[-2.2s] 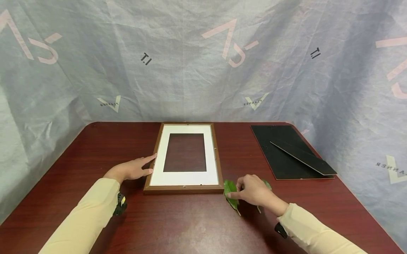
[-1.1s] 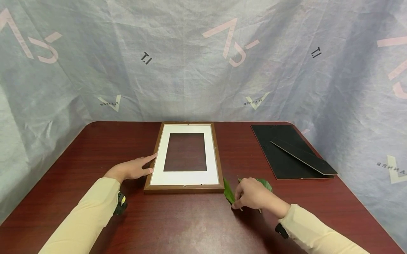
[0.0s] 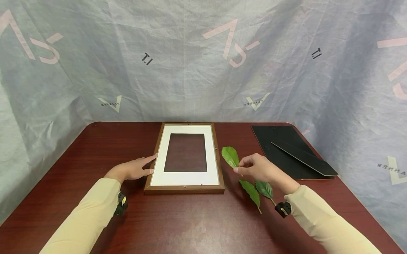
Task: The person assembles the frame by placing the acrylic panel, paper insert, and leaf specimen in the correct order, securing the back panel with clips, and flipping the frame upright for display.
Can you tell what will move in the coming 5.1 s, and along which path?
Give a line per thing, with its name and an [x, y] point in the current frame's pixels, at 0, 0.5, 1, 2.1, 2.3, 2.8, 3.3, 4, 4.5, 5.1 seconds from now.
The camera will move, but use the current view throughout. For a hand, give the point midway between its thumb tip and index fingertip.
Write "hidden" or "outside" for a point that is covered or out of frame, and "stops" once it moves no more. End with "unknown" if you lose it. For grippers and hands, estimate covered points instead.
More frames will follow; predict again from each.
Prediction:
light green leaf: [230, 157] [225, 148] [220, 146] [205, 140] [202, 139] [186, 145] [178, 147] [176, 149] stops
right hand: [239, 173] [231, 163] [228, 159] [218, 154] [214, 154] [197, 157] [191, 158] [189, 158] [189, 157] [199, 146]

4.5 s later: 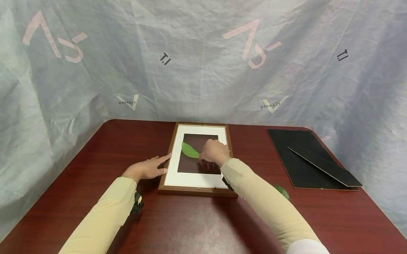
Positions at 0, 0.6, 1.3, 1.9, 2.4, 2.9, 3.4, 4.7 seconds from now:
right hand: [204, 159] [215, 149] [230, 144] [245, 149] [256, 156] [267, 166] [275, 176] [277, 206]

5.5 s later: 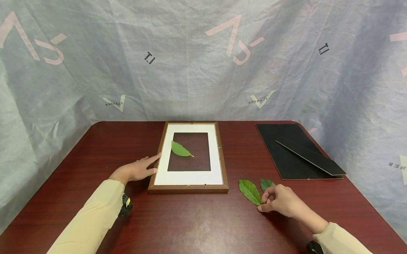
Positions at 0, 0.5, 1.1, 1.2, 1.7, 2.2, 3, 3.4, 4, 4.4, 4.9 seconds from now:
light green serrated leaf: [250, 191] [248, 191] [250, 185] [250, 182] [249, 168] [241, 153] [231, 142] [224, 143] [218, 139] [212, 135] [203, 135]
right hand: [264, 207] [263, 207] [262, 201] [262, 199] [258, 184] [249, 170] [240, 160] [238, 158] [232, 153] [225, 148] [215, 146]

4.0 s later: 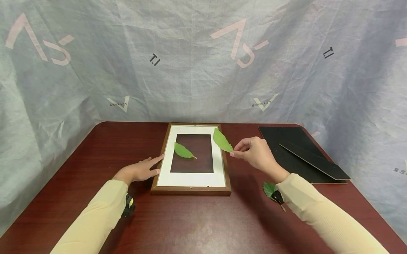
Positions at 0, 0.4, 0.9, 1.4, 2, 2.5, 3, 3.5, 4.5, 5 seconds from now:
light green serrated leaf: [222, 141] [216, 137] [206, 136] [200, 137] [195, 140] stops
right hand: [235, 155] [228, 150] [219, 148] [211, 147] [205, 148] [203, 150] [202, 149] [203, 145] [223, 138] [234, 142]

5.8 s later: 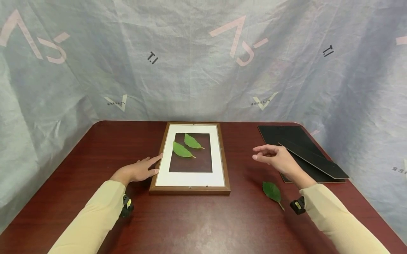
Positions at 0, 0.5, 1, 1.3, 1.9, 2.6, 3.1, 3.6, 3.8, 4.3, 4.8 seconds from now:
dark green leaf: [272, 191] [272, 191] [272, 191] [272, 191] [272, 191] [272, 191] [268, 189] [266, 188] [267, 188] [268, 181] [260, 167]
right hand: [256, 154] [268, 163] [277, 172] [282, 178] [285, 188] [280, 199] [279, 202] [280, 199] [280, 197] [279, 193] [270, 180]

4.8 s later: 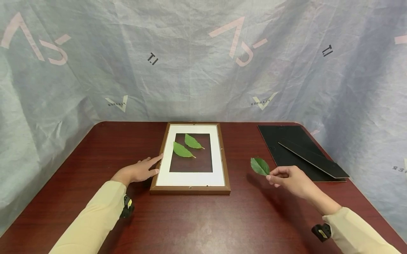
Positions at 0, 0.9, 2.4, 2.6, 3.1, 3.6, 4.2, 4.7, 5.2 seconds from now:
dark green leaf: [259, 167] [243, 150] [207, 154] [206, 155] [202, 158] stops
right hand: [270, 179] [251, 164] [217, 163] [215, 164] [211, 166] [209, 166] [208, 165] [215, 158] [225, 153]

